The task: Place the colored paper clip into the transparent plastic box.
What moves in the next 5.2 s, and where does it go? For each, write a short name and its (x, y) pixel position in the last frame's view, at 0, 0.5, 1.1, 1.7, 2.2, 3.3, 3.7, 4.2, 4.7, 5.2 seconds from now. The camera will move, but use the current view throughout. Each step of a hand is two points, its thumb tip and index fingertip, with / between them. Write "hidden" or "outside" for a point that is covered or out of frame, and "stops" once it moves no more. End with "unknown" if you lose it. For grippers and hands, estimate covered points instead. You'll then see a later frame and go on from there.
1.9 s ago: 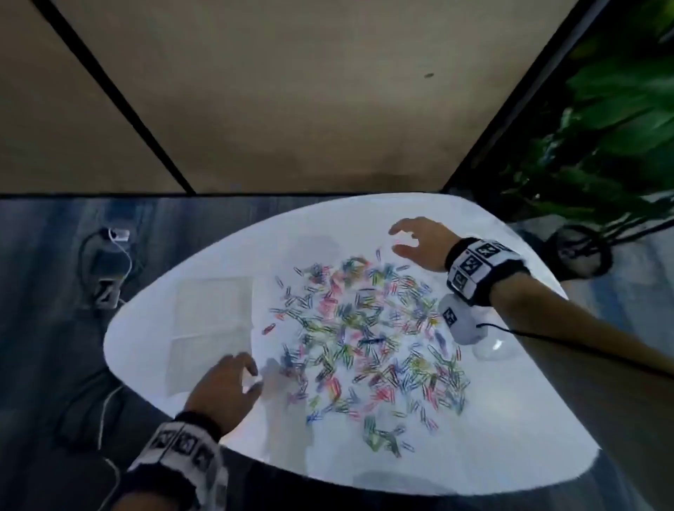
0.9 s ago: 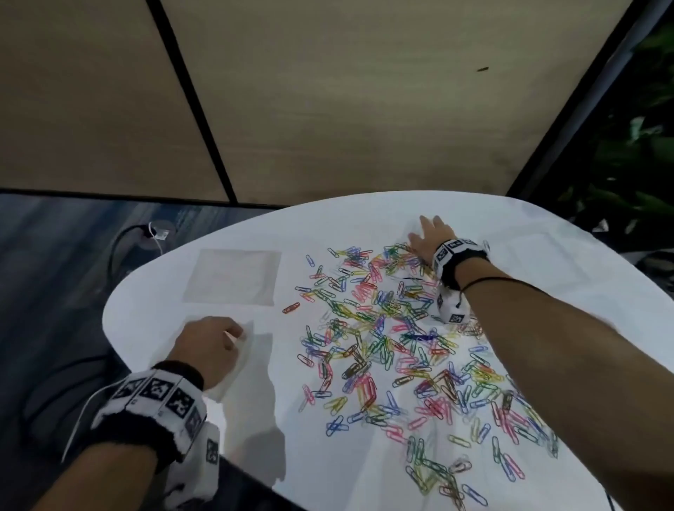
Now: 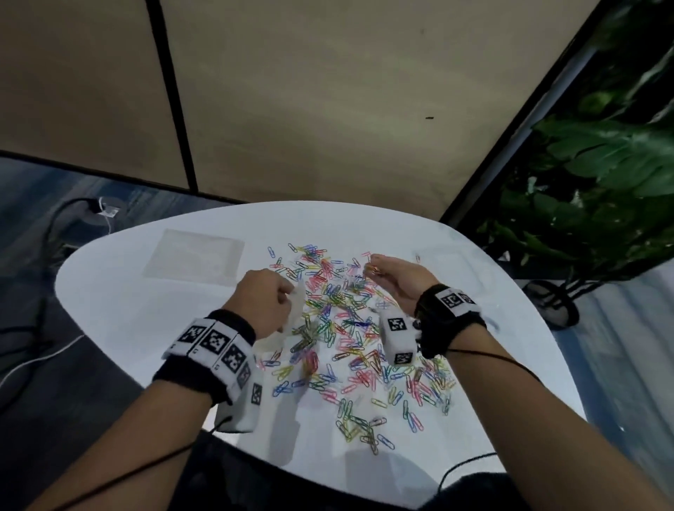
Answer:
small translucent plastic bag: (293, 311) (320, 326) (330, 320) (298, 268) (296, 283) (334, 329) (326, 325) (342, 324) (347, 328) (346, 328)
left hand: (284, 297)/(291, 291) (319, 296)/(326, 294) (318, 286)/(334, 280) (281, 238)/(300, 238) (287, 253)/(303, 250) (323, 290)/(336, 292) (331, 283)/(343, 290) (338, 283)/(349, 285) (345, 292)/(355, 292) (347, 294)/(357, 295)
right hand: (374, 261)/(370, 260) (341, 276)/(338, 277) (349, 296)/(338, 282) (386, 257)/(404, 246) (385, 256)/(394, 249) (344, 278)/(344, 276) (348, 292)/(346, 290) (362, 299)/(352, 291) (427, 423)/(438, 354) (423, 369)/(418, 371)

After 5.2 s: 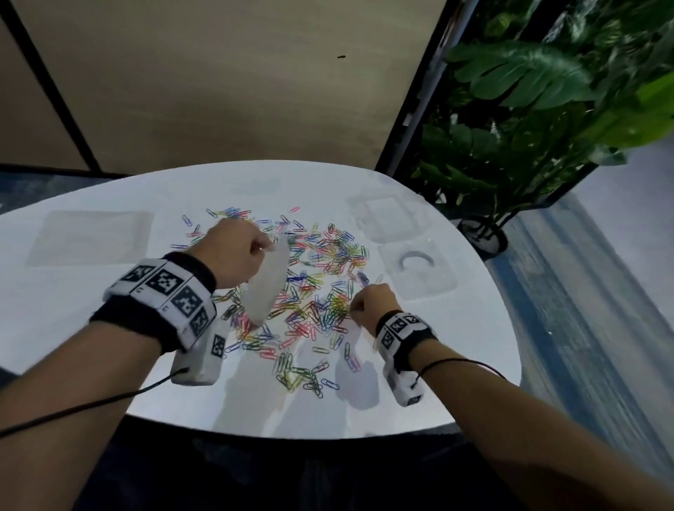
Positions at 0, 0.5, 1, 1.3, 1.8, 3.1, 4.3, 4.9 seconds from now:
small translucent plastic bag: (266, 281) (275, 286) (273, 309) (280, 291) (266, 290) (286, 297) (179, 317) (217, 302)
left hand: (258, 244)/(273, 245) (271, 243)/(282, 254) (284, 251)/(300, 257) (263, 249)/(281, 253) (256, 249)/(271, 244) (278, 243)/(292, 250) (162, 261)/(190, 252) (202, 260)/(220, 252)
right hand: (361, 311)/(357, 314) (292, 239)/(291, 240) (293, 279)/(287, 272) (304, 260)/(297, 259) (333, 352)/(355, 311) (291, 258)/(289, 252) (278, 363)/(277, 339) (287, 272)/(286, 264)

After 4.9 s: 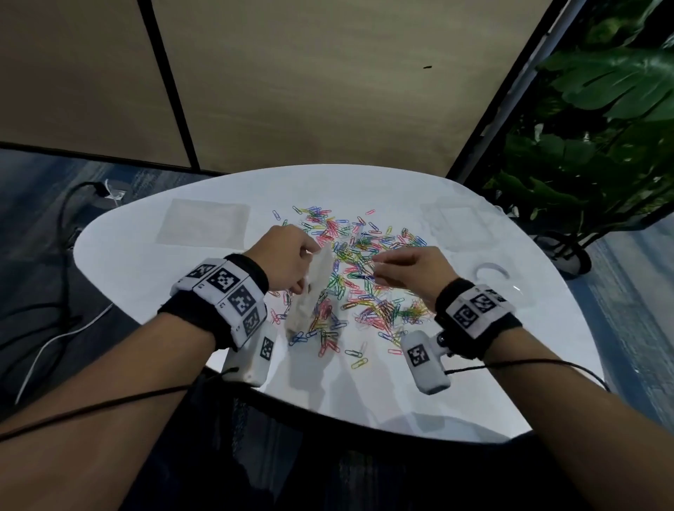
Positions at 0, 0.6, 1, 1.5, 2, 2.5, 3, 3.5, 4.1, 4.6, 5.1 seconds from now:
small translucent plastic bag: (312, 289) (338, 308) (343, 276) (338, 284) (343, 284) (367, 299) (374, 299) (355, 273) (356, 275) (360, 278) (359, 291)
left hand: (305, 250)/(316, 245) (347, 261)/(362, 259) (331, 248)/(345, 240) (330, 254)/(342, 244) (340, 254)/(351, 243) (370, 254)/(378, 261) (373, 254)/(384, 249) (351, 241)/(353, 232) (350, 250)/(352, 260) (359, 251)/(359, 255) (367, 250)/(369, 253)
right hand: (376, 268)/(375, 260) (361, 277)/(351, 273) (386, 262)/(376, 259) (390, 317)/(378, 315) (391, 279)/(392, 276) (373, 277)/(369, 269) (386, 277)/(371, 280) (418, 348)/(424, 296) (395, 314)/(394, 309) (409, 253)/(403, 253) (375, 272)/(372, 263)

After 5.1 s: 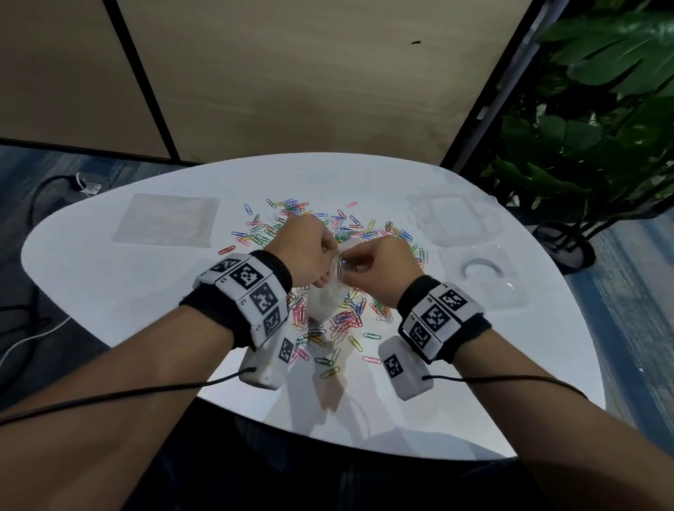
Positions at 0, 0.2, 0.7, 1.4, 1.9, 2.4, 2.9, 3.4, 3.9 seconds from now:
small translucent plastic bag: (325, 295) (330, 275) (316, 277) (311, 277) (324, 295) (324, 297) (328, 275) (279, 274) (264, 279)
left hand: (334, 249)/(337, 253) (330, 241)/(332, 245) (314, 238)/(317, 244) (311, 238)/(315, 243) (327, 243)/(331, 250) (330, 245)/(336, 247) (319, 230)/(324, 235) (275, 226)/(284, 231) (254, 233)/(266, 239)
right hand: (343, 274)/(341, 263) (370, 263)/(360, 250) (351, 332)/(365, 283) (374, 251)/(375, 252) (336, 262)/(338, 256) (342, 264)/(334, 265) (362, 253)/(355, 238) (358, 354)/(372, 323) (338, 304)/(331, 285)

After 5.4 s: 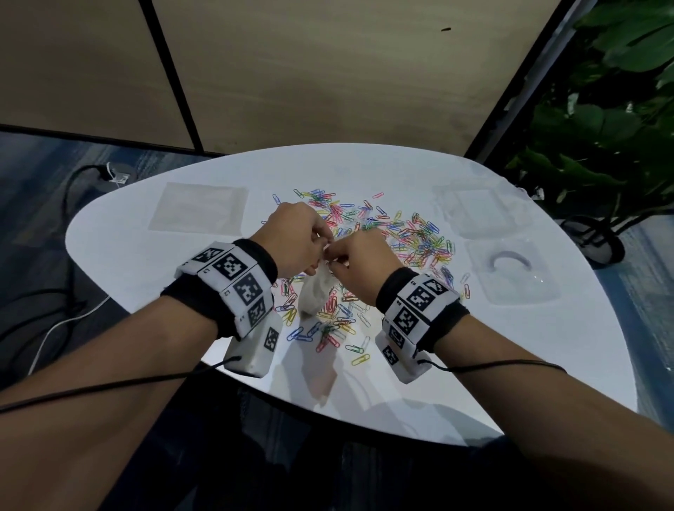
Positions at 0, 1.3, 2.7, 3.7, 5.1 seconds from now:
small translucent plastic bag: (316, 284) (222, 274) (207, 265) (209, 265) (216, 266)
left hand: (321, 235)/(329, 239) (201, 227)/(217, 232) (180, 223)/(200, 223) (201, 232)/(213, 235) (195, 229)/(211, 228)
right hand: (334, 260)/(321, 266) (330, 311)/(321, 305) (276, 220)/(257, 221) (306, 272)/(304, 269) (268, 319)/(258, 294)

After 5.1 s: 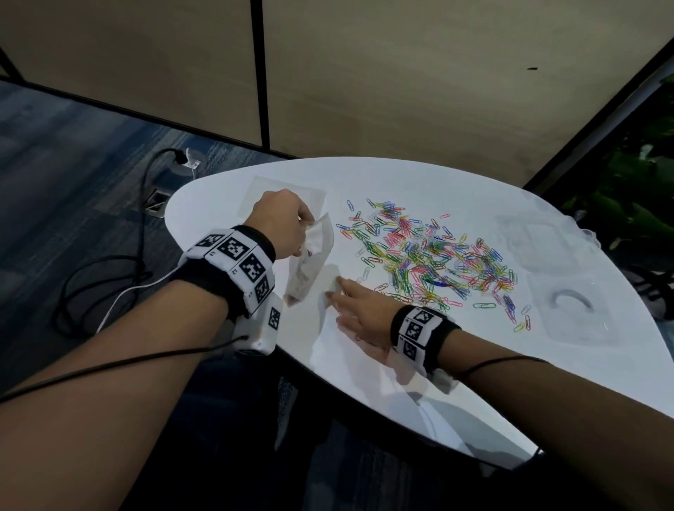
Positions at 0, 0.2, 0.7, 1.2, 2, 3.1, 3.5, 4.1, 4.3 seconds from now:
small translucent plastic bag: (310, 259) (309, 259) (319, 262) (319, 276) (316, 261) (346, 271) (355, 282) (352, 281) (352, 271)
left hand: (299, 222)/(310, 224) (301, 221)/(310, 223) (317, 228)/(323, 230) (330, 232)/(338, 237) (311, 225)/(318, 228) (354, 234)/(358, 239) (367, 242)/(374, 244) (356, 233)/(366, 243) (346, 230)/(353, 234)
right hand: (340, 317)/(330, 291) (362, 346)/(343, 315) (399, 315)/(394, 320) (344, 244)/(344, 238) (354, 314)/(344, 283) (387, 233)/(377, 238) (372, 262)/(362, 253) (376, 254)/(360, 258) (400, 245)/(381, 244)

